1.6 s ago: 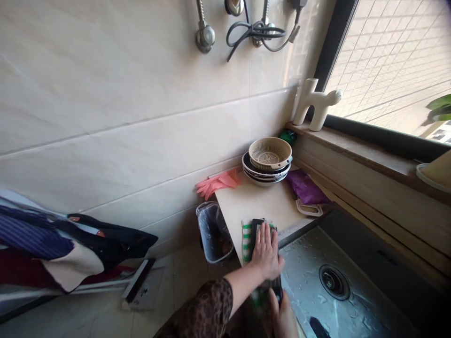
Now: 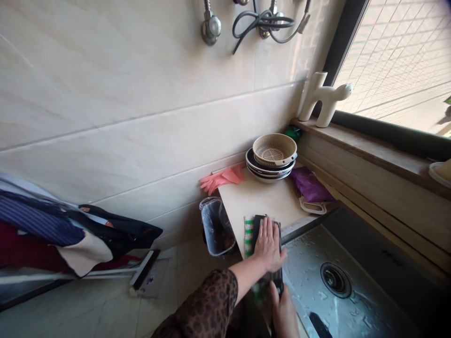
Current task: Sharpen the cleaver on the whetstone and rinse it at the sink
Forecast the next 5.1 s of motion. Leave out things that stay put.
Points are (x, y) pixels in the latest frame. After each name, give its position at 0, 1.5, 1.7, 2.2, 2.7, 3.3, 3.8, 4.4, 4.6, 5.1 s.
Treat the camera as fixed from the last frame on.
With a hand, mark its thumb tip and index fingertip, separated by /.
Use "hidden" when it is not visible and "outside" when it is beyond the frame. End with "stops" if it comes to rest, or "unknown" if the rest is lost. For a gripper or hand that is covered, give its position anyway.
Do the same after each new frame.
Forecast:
steel cleaver with black handle: (273, 250) (247, 241) (247, 242) (251, 244) (250, 249) (249, 257) (248, 243) (247, 258) (249, 236) (247, 249)
left hand: (286, 255)/(277, 229) (244, 258)/(246, 261) (242, 259)/(249, 262) (245, 270)/(248, 277) (244, 273)/(249, 277) (245, 275)/(250, 279) (242, 271)/(248, 278) (242, 280)/(245, 284) (242, 270)/(246, 276) (244, 275)/(247, 282)
right hand: (274, 285)/(273, 291) (244, 290)/(246, 264) (234, 250)/(241, 229) (236, 234)/(244, 219) (236, 236)/(243, 221) (240, 236)/(246, 222) (239, 235)/(245, 220) (238, 240)/(243, 225) (240, 234)/(245, 220) (238, 239)/(244, 224)

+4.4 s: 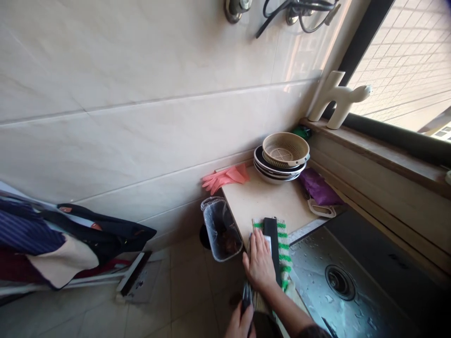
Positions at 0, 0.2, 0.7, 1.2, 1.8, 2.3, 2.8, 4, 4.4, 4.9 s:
steel cleaver with black handle: (257, 263) (258, 239) (257, 254) (258, 257) (259, 246) (258, 255) (258, 236) (260, 251) (260, 233) (258, 242)
left hand: (256, 289)/(255, 290) (254, 277)/(256, 281) (257, 283)/(257, 288) (256, 279)/(258, 284) (257, 274)/(259, 279) (256, 278)/(256, 282) (254, 271)/(256, 276) (259, 275)/(260, 282) (259, 251)/(258, 257) (257, 264)/(257, 270)
right hand: (246, 243)/(251, 227) (248, 237)/(252, 222) (246, 242)/(252, 226) (248, 239)/(253, 223) (249, 236)/(252, 221) (248, 238)/(251, 223) (248, 234)/(252, 219) (250, 237)/(253, 221) (249, 223)/(253, 208) (248, 231)/(250, 218)

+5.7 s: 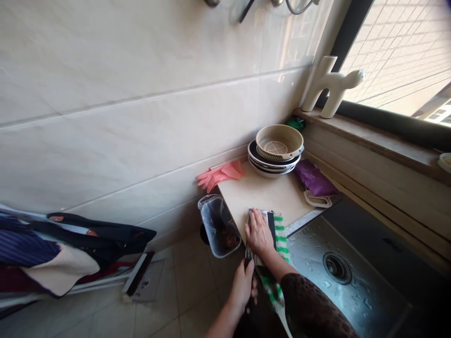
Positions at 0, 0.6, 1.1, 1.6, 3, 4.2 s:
steel cleaver with black handle: (257, 236) (257, 248) (335, 242) outside outside outside
left hand: (255, 272)/(256, 275) (254, 280)/(254, 282) outside/(312, 289) outside outside outside
right hand: (248, 234)/(249, 221) (246, 238)/(247, 222) (314, 283)/(302, 272) unknown

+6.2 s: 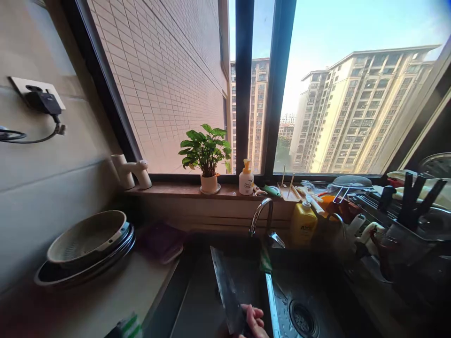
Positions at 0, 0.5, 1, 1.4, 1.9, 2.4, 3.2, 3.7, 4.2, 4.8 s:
steel cleaver with black handle: hidden (232, 288) (238, 307) (246, 317) (250, 324) (236, 284) (240, 255) (243, 255) (244, 253) (259, 252)
chrome faucet lever: (278, 240) (278, 240) (278, 240) (278, 240) (278, 240) (278, 240) (270, 235) (270, 234) (271, 235) hidden

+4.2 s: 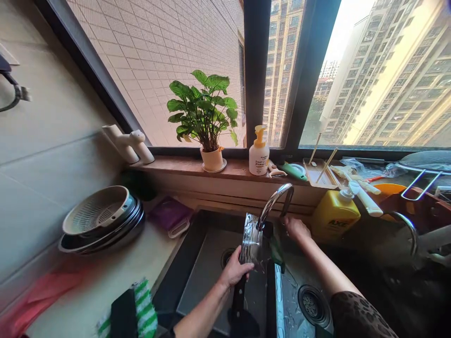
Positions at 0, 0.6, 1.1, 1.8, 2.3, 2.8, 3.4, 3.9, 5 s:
steel cleaver with black handle: (252, 240) (270, 242) (256, 247) outside outside outside outside outside outside
left hand: (255, 262)/(250, 252) (244, 246)/(246, 248) (227, 255)/(232, 257) outside outside outside outside outside outside

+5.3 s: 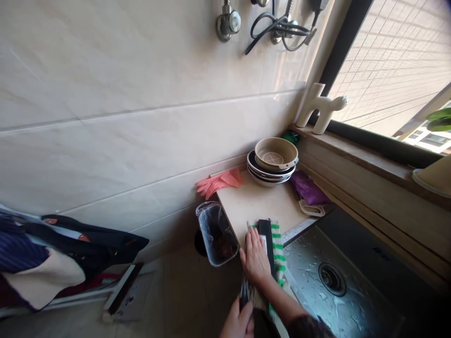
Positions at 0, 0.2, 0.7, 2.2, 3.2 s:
steel cleaver with black handle: (254, 263) (255, 246) (255, 247) (253, 243) (255, 255)
left hand: (254, 291)/(253, 290) (254, 279)/(253, 280) (254, 278)/(253, 282) (252, 276)/(251, 280) (256, 281)/(255, 288)

